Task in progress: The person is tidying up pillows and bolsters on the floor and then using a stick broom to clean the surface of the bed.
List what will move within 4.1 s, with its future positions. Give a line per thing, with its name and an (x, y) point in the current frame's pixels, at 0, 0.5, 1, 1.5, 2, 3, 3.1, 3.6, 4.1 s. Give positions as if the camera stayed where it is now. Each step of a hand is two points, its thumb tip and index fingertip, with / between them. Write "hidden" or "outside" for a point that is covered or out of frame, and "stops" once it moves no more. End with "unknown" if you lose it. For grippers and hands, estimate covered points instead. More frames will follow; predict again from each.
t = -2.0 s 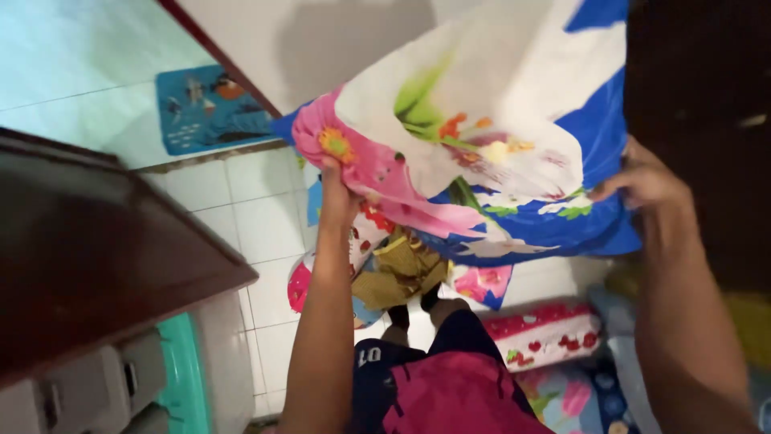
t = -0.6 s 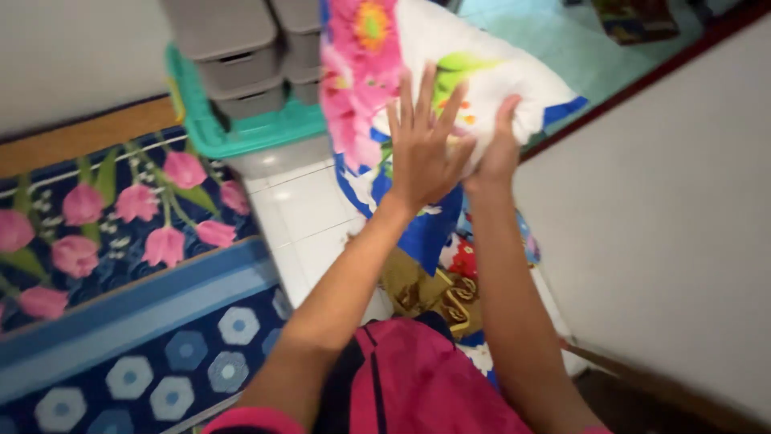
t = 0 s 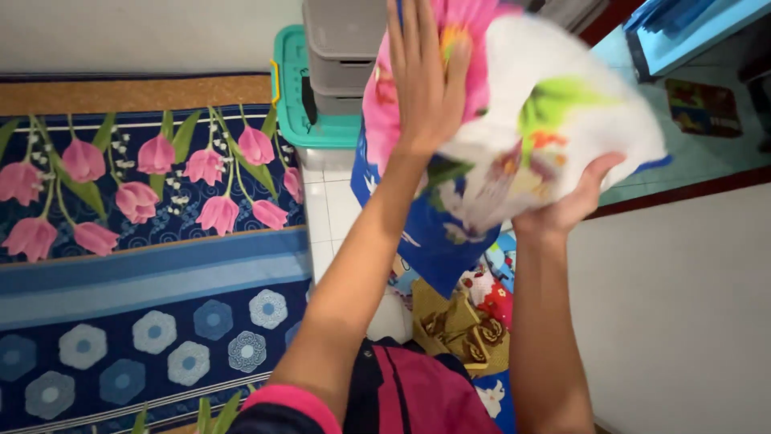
blue floral pillow: (488, 133) (428, 105) (372, 113) (409, 75) (373, 74) (283, 120) (258, 150) (250, 203) (170, 259)
left hand: (455, 51)/(415, 7) (338, 137)/(320, 114) (365, 219)/(347, 189) (262, 32)/(255, 32) (287, 155)/(267, 142) (117, 132)/(179, 82) (141, 146)/(188, 129) (225, 259)/(215, 249) (92, 353)/(80, 358)
right hand: (620, 157)/(575, 104) (489, 115)/(481, 89) (438, 82)/(389, 62) outside outside (322, 167)/(289, 134) (314, 246)/(291, 219) (271, 165)/(245, 129) (203, 197)/(160, 141)

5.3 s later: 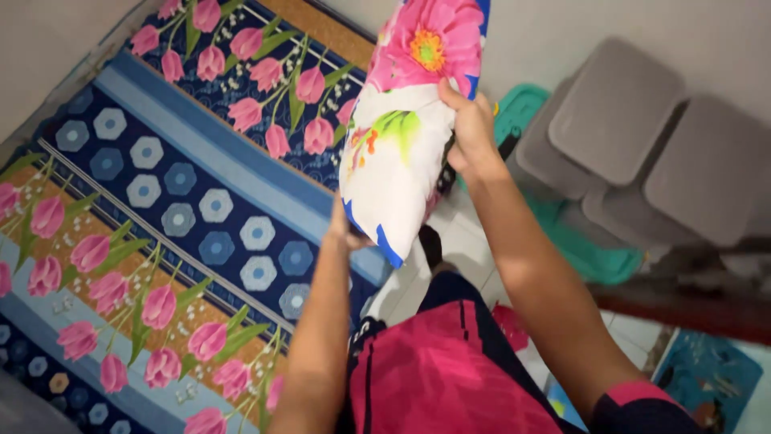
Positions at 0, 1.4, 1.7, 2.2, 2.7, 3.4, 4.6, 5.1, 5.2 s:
blue floral pillow: (410, 121) (384, 118) stops
mattress with tulip-patterned sheet: (181, 205) (181, 205) (181, 205) (181, 205) (181, 205) (306, 266) (268, 269) stops
left hand: (345, 180)/(368, 188) (368, 103)/(352, 95) (290, 172)/(273, 165) (259, 318)/(258, 315) (324, 332)/(335, 335) (322, 336)/(329, 338) (325, 337)/(316, 340) outside outside
right hand: (445, 76)/(434, 72) (457, 61)/(453, 59) (386, 90)/(380, 91) (330, 234)/(331, 234) (384, 256)/(399, 261) (380, 251)/(390, 260) (352, 287)/(355, 291) (315, 402)/(322, 400) (326, 432)/(332, 430)

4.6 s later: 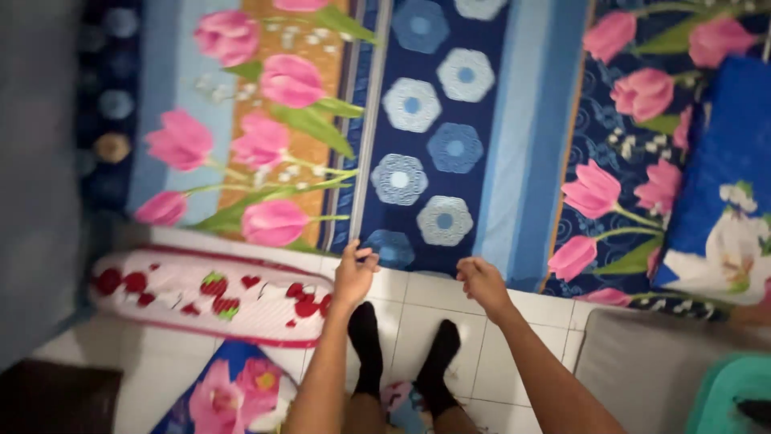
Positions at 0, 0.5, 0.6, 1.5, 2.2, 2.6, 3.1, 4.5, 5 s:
blue floral pillow: (235, 395) (235, 395) (235, 395) (225, 419) outside outside outside hidden hidden
left hand: (371, 255)/(356, 241) (225, 391)/(217, 381) (207, 432)/(202, 422) outside outside outside unknown
right hand: (463, 263)/(456, 268) (298, 317)/(303, 324) (261, 355)/(268, 358) (265, 384)/(274, 379) outside outside unknown

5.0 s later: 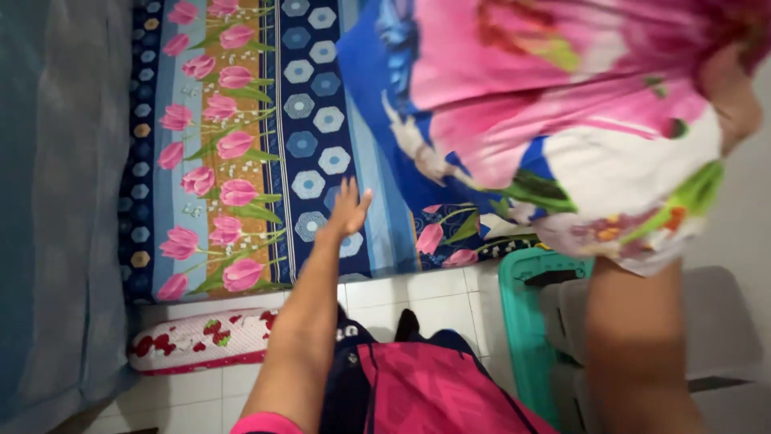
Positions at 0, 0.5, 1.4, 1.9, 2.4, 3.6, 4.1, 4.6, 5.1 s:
blue floral pillow: (548, 115) (521, 123) (372, 103) (455, 101) hidden (548, 151) (548, 151) (548, 151) hidden
left hand: (371, 191)/(351, 177) (315, 74)/(345, 96) (342, 70)/(333, 36) (350, 91)/(326, 46) (434, 109)/(422, 53) (512, 148)/(483, 144) (457, 106)/(453, 104) (324, 212)/(322, 207) outside
right hand: (751, 56)/(759, 41) (735, 80)/(746, 61) (423, 88)/(453, 48) outside unknown

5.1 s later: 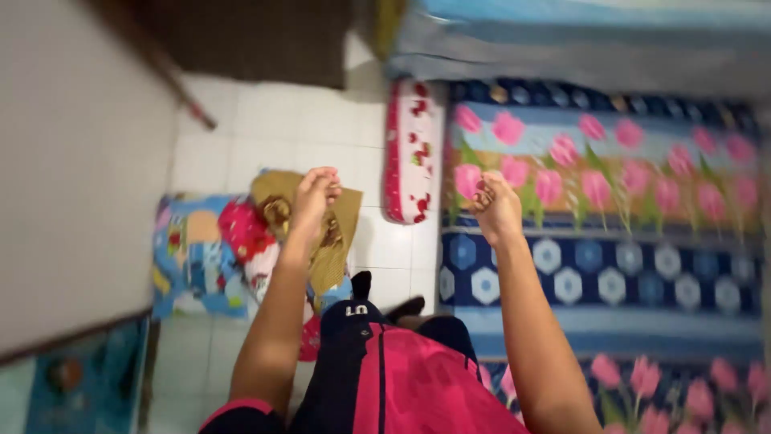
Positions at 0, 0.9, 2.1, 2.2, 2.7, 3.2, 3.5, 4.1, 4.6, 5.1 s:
light blue Tayo cartoon pillow: (196, 257) (196, 257) (176, 269) (165, 283) (92, 252) (277, 129) (386, 96) (511, 70) (386, 77) (304, 19)
left hand: (329, 176)/(336, 173) (232, 335)/(230, 330) (204, 281)/(207, 279) (199, 282)/(201, 283) (126, 287)/(129, 258) (257, 159)/(260, 140) (383, 129)/(390, 91) (466, 100)/(463, 92) outside (260, 9)/outside
right hand: (489, 180)/(486, 177) (262, 230)/(259, 234) (222, 292)/(210, 268) (197, 285)/(182, 259) (208, 234)/(201, 230) (309, 75)/(304, 37) (430, 107)/(428, 62) (590, 34)/(591, 14) outside outside

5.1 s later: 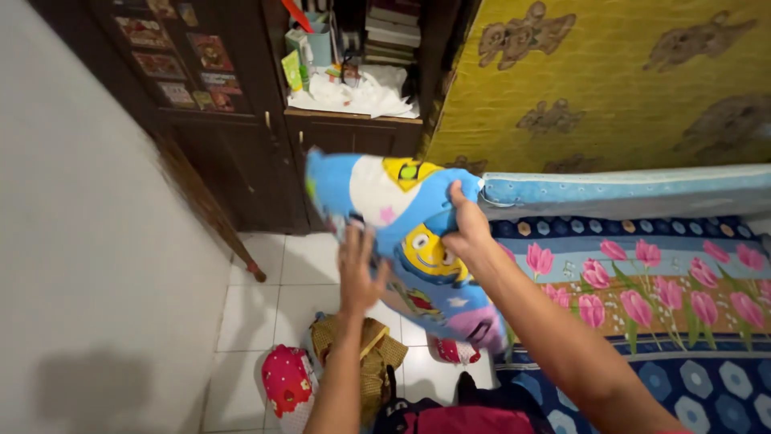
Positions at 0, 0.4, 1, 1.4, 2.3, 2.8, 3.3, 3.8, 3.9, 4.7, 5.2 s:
light blue Tayo cartoon pillow: (410, 247) (385, 233) (420, 219) (398, 240) (577, 292) outside outside outside outside outside outside
left hand: (386, 255)/(370, 226) (399, 227)/(388, 193) (379, 182)/(363, 151) (305, 258)/(296, 246) (598, 283)/(580, 280) outside outside outside outside outside outside
right hand: (456, 180)/(445, 181) (442, 153)/(417, 156) (417, 151)/(415, 149) (426, 169)/(421, 169) (630, 273)/(664, 235) outside outside outside outside outside outside

